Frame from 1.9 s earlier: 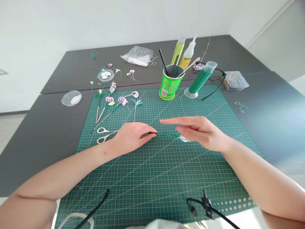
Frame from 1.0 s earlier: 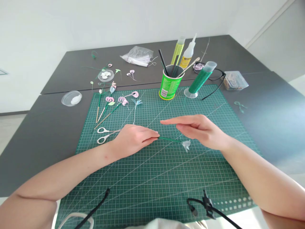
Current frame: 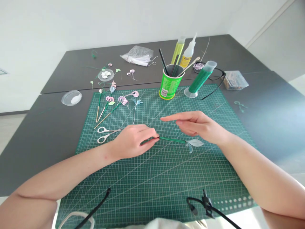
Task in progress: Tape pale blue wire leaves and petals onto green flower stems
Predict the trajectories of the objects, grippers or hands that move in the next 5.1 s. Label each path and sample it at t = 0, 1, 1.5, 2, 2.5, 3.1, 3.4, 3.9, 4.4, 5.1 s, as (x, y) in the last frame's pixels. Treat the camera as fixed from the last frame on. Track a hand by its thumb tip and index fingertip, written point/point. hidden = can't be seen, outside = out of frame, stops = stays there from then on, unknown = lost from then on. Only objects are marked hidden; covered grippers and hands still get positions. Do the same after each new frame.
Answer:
green-wrapped black stem with pale blue leaves: (161, 138) (161, 141) (161, 142) (160, 139) (161, 140) (162, 139) (161, 137) (161, 137) (162, 137) (157, 132)
left hand: (158, 139)/(156, 140) (158, 142)/(157, 145) (158, 141)/(157, 143) (155, 139)/(155, 143) (158, 141)/(158, 142) (158, 140)/(160, 137) (158, 139)/(157, 139) (158, 138)/(158, 138) (157, 138)/(160, 137) (155, 131)/(155, 132)
right hand: (175, 122)/(159, 120) (173, 127)/(158, 128) (173, 128)/(159, 129) (171, 131)/(159, 132) (171, 131)/(159, 133) (172, 130)/(158, 131) (174, 128)/(160, 127) (175, 130)/(160, 130) (174, 125)/(161, 126) (174, 116)/(171, 121)

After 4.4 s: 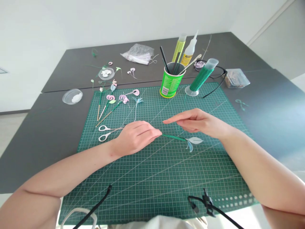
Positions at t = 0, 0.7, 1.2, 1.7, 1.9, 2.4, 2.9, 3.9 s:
green-wrapped black stem with pale blue leaves: (163, 134) (158, 129) (159, 131) (157, 126) (158, 127) (159, 128) (156, 123) (154, 120)
left hand: (158, 135)/(161, 135) (156, 129)/(156, 130) (156, 130)/(157, 132) (156, 127)/(156, 127) (157, 128)/(156, 129) (158, 130)/(157, 131) (155, 125)/(155, 125) (154, 121)/(153, 123)
right hand: (174, 122)/(162, 124) (175, 113)/(171, 118) (174, 121)/(171, 120) (182, 124)/(169, 118) (180, 122)/(173, 116) (186, 122)/(182, 117) (199, 124)/(195, 114) (194, 109)/(193, 107)

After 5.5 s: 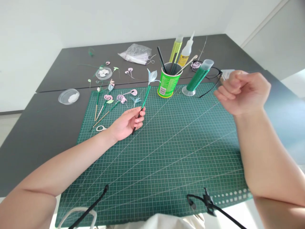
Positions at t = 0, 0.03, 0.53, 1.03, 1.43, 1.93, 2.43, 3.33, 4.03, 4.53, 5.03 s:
green-wrapped black stem with pale blue leaves: (142, 107) (141, 107) (138, 104) (141, 106) (143, 107) (145, 108) (147, 110) (151, 115) (151, 116) (151, 118) (151, 119)
left hand: (145, 107)/(144, 110) (144, 107)/(144, 109) (139, 103)/(140, 106) (142, 108)/(143, 111) (143, 109)/(144, 113) (145, 110)/(146, 114) (146, 113)/(147, 114) (151, 118)/(152, 121) (150, 117)/(152, 117) (151, 118)/(149, 125) (150, 119)/(149, 124)
right hand: (232, 73)/(240, 88) (234, 72)/(243, 86) (259, 63)/(255, 79) (244, 79)/(237, 75) (225, 83)/(222, 77) (193, 94)/(186, 96) (189, 99)/(182, 100) (149, 108)/(149, 115) (148, 114)/(154, 117) (148, 116)/(155, 120) (148, 117)/(155, 120)

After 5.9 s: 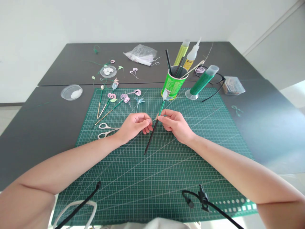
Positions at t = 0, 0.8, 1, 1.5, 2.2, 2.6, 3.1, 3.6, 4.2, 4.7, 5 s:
left hand: (152, 122)/(151, 127) (155, 124)/(153, 126) (156, 125)/(153, 127) (157, 123)/(154, 124) (155, 126)/(152, 128) (154, 122)/(153, 126) (156, 122)/(153, 125) (152, 121)/(153, 124) (158, 121)/(159, 128) stops
right hand: (155, 117)/(162, 120) (156, 116)/(162, 119) (156, 116)/(162, 120) (156, 116)/(162, 120) (156, 118)/(161, 119) (157, 116)/(162, 119) (153, 119)/(160, 121) (157, 116)/(161, 119) (156, 118)/(157, 120) stops

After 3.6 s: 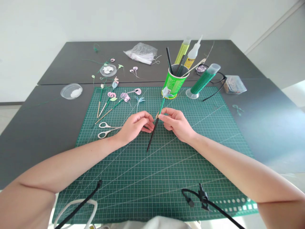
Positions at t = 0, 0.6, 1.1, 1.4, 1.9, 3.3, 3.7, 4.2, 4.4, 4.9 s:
green-wrapped black stem with pale blue leaves: (158, 118) (156, 119) (156, 119) (156, 119) (155, 119) (155, 121) (155, 121) (155, 122) (155, 123) (152, 129)
pale blue wire leaf sprig: (138, 104) (138, 104) (138, 104) (138, 104) (138, 104) (137, 105) (142, 109) (144, 110) (144, 108) (146, 107)
left hand: (152, 120)/(153, 123) (158, 120)/(159, 127) (157, 118)/(159, 127) (158, 120)/(158, 127) (158, 120)/(157, 129) (136, 107)/(133, 109) (138, 109)/(138, 110) (144, 112)/(142, 116) (147, 108)/(143, 115) (147, 107)/(145, 111)
right hand: (157, 115)/(161, 118) (156, 117)/(158, 119) (155, 118)/(157, 121) (155, 118)/(156, 121) (155, 118)/(156, 122) (154, 120)/(155, 123) (153, 121)/(155, 124) (154, 121)/(155, 125) (153, 122)/(156, 126) (150, 128)/(156, 131)

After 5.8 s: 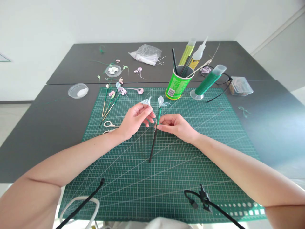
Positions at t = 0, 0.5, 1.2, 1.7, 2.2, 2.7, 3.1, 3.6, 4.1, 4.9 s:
green-wrapped black stem with pale blue leaves: (156, 128) (157, 128) (157, 127) (160, 127) (161, 126) (162, 123) (162, 122) (158, 118) (159, 128) (164, 146)
pale blue wire leaf sprig: (151, 108) (151, 109) (150, 109) (153, 108) (154, 107) (162, 105) (164, 104) (163, 100) (172, 115) (188, 144)
left hand: (153, 108)/(152, 112) (154, 108)/(153, 114) (154, 108)/(153, 113) (157, 111)/(155, 111) (159, 117)/(160, 116) (165, 122)/(165, 132) (167, 126)/(169, 131) (164, 121)/(162, 127) (159, 128)/(155, 139) (161, 149)/(157, 152)
right hand: (154, 127)/(162, 130) (154, 128)/(162, 131) (155, 125)/(159, 130) (155, 125)/(163, 129) (159, 123)/(160, 129) (159, 121)/(163, 128) (160, 120)/(165, 129) (164, 119)/(163, 124) (170, 133)/(164, 136) (181, 116)/(168, 114)

